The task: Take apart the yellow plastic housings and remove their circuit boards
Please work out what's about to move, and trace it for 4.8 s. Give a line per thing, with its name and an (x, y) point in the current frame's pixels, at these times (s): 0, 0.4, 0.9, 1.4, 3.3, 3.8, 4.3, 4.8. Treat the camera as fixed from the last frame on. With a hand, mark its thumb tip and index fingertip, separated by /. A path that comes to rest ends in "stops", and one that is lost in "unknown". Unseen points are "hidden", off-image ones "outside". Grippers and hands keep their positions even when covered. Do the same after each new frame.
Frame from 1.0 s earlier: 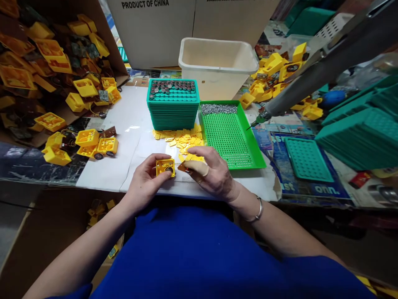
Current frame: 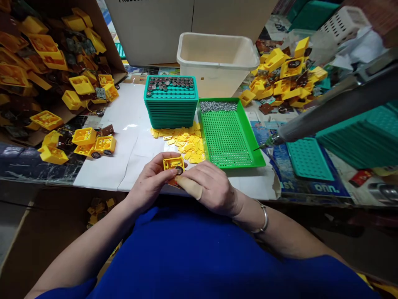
yellow plastic housing: (173, 165) (176, 168) (174, 164) (179, 168) (199, 170) (199, 171) (171, 164) (168, 168)
small wired circuit board: (175, 182) (177, 178) (173, 169) (179, 168) (199, 170) (199, 171) hidden hidden
gray electric screwdriver: (336, 106) (336, 106) (336, 106) (336, 106) hidden hidden (369, 54) (369, 54)
left hand: (179, 169)/(179, 156) (179, 174)/(184, 161) (174, 170)/(181, 156) (178, 164)/(182, 158) (201, 167)/(204, 163) (204, 166)/(203, 163) (176, 160)/(177, 161) (170, 165)/(172, 157)
right hand: (181, 183)/(176, 181) (183, 176)/(172, 169) (176, 172)/(172, 165) (262, 146)/(229, 137) unknown

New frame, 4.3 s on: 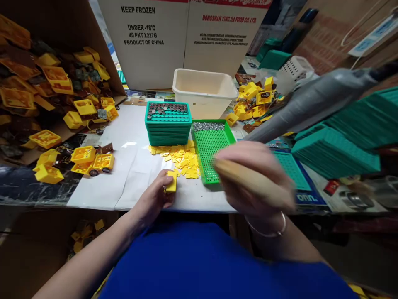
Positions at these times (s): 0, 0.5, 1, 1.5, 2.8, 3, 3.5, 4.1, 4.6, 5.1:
yellow plastic housing: (170, 181) (168, 185) (169, 188) (163, 188) (166, 185) (166, 185) (162, 190) (158, 190) (162, 184) (176, 183)
small yellow battery cover: hidden hidden hidden hidden hidden hidden hidden hidden (167, 177) (180, 181)
left hand: (176, 177)/(175, 177) (170, 182)/(171, 174) (169, 182)/(171, 177) (164, 193)/(162, 177) (170, 198)/(169, 171) (171, 196)/(170, 173) (162, 187)/(167, 178) (161, 185)/(160, 179) (165, 181)/(162, 174) (182, 185)/(179, 175)
right hand: (215, 164)/(215, 151) (158, 114)/(153, 114) (159, 111)/(154, 114) (161, 102)/(149, 102) (169, 182)/(168, 182) (169, 185)/(168, 185) (166, 174)/(169, 175) (167, 159)/(167, 161) (171, 177)/(169, 178) (181, 182)/(176, 180)

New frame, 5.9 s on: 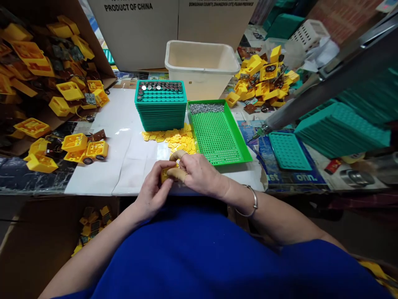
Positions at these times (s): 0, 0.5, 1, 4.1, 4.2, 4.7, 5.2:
yellow plastic housing: (167, 174) (168, 174) (181, 174) hidden hidden hidden hidden
gray electric screwdriver: (323, 91) (323, 91) (310, 44) (266, 87) stops
yellow plastic housing: (96, 149) (96, 149) hidden (97, 153) (100, 154) (111, 165) (121, 154)
yellow plastic housing: (74, 143) (74, 143) (74, 143) (74, 143) (74, 143) (95, 151) (92, 156)
small wired circuit board: (99, 135) (99, 135) (99, 135) (99, 135) (99, 135) (99, 135) (109, 143)
left hand: (174, 180)/(177, 167) (173, 179)/(177, 168) (191, 173)/(186, 166) (96, 161)/(96, 158) (101, 161)/(99, 160) (96, 158)/(99, 146) (96, 150)/(103, 137)
right hand: (168, 171)/(169, 165) (167, 172)/(170, 166) (286, 80)/(304, 59) (186, 155)/(178, 145) (144, 165)/(136, 157) (125, 160)/(120, 155) (133, 146)/(127, 140)

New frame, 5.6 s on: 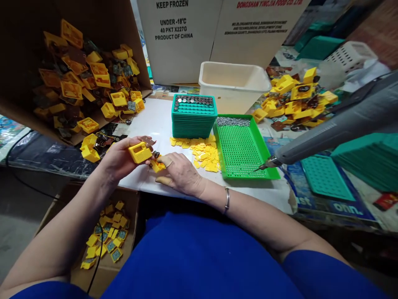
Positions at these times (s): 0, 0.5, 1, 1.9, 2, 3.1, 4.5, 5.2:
yellow plastic housing: (158, 165) (178, 151) (180, 155) (182, 154) (180, 155) (180, 152) (169, 177) (165, 178)
yellow plastic housing: (140, 153) (131, 157) (140, 162) (149, 174) (150, 173) (136, 159) stops
small wired circuit board: (148, 142) (141, 142) (152, 148) (153, 155) (153, 154) (140, 144) (143, 148) (143, 148)
small wired circuit board: hidden (162, 152) (167, 158) (167, 160) (166, 161) (168, 164) (176, 162) (176, 162)
left hand: (142, 143)/(152, 140) (132, 145)/(141, 140) (144, 152)/(152, 143) (159, 162)/(156, 148) (158, 161)/(156, 147) (145, 150)/(142, 140) (174, 187)/(173, 168) (169, 184)/(164, 175)
right hand: (153, 178)/(156, 162) (185, 145)/(176, 135) (187, 149)/(178, 141) (187, 150)/(180, 142) (186, 150)/(180, 143) (183, 145)/(182, 141) (199, 171)/(193, 165) (186, 168)/(187, 167)

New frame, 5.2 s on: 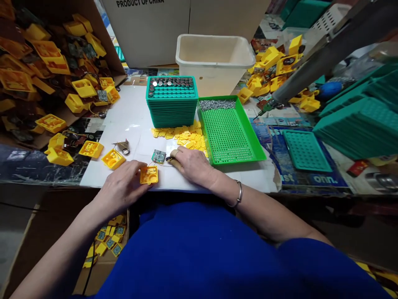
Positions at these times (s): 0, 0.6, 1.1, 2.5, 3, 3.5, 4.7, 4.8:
yellow plastic housing: (149, 175) (138, 172) hidden (175, 166) (174, 163) (171, 170) (171, 164) (171, 164)
small wired circuit board: (159, 156) (159, 156) (159, 156) hidden hidden hidden (175, 174) (174, 173)
left hand: (152, 182)/(147, 172) (144, 181)/(136, 169) unknown
right hand: (170, 161)/(173, 160) (164, 164)/(171, 161) (169, 174)/(170, 174) (183, 170)/(183, 170) (184, 169)/(179, 169) (190, 163)/(180, 155) (182, 177)/(173, 174) (181, 175)/(171, 171)

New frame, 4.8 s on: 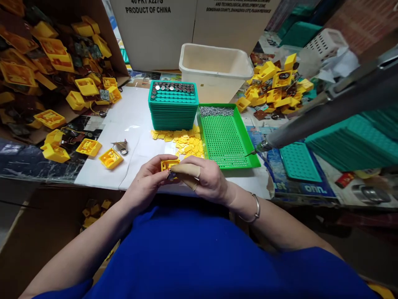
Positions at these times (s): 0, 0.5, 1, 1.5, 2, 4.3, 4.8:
gray electric screwdriver: (326, 112) (326, 112) (326, 112) (339, 48) (327, 94) (377, 53) (377, 53)
yellow plastic housing: (169, 166) (171, 168) (175, 171) (193, 169) (195, 167) (175, 163) (172, 163)
small wired circuit board: (172, 175) (172, 168) (176, 171) (193, 169) (195, 167) hidden hidden
left hand: (176, 171)/(177, 159) (173, 173)/(177, 157) (173, 169)/(178, 159) (194, 168)/(197, 161) (197, 166)/(198, 159) (181, 159)/(181, 155) (173, 160)/(176, 155)
right hand: (179, 177)/(169, 173) (173, 169)/(169, 165) (187, 167)/(186, 160) (282, 92)/(292, 75) (260, 118)/(252, 122) (223, 127)/(213, 111) (185, 87)/(180, 90)

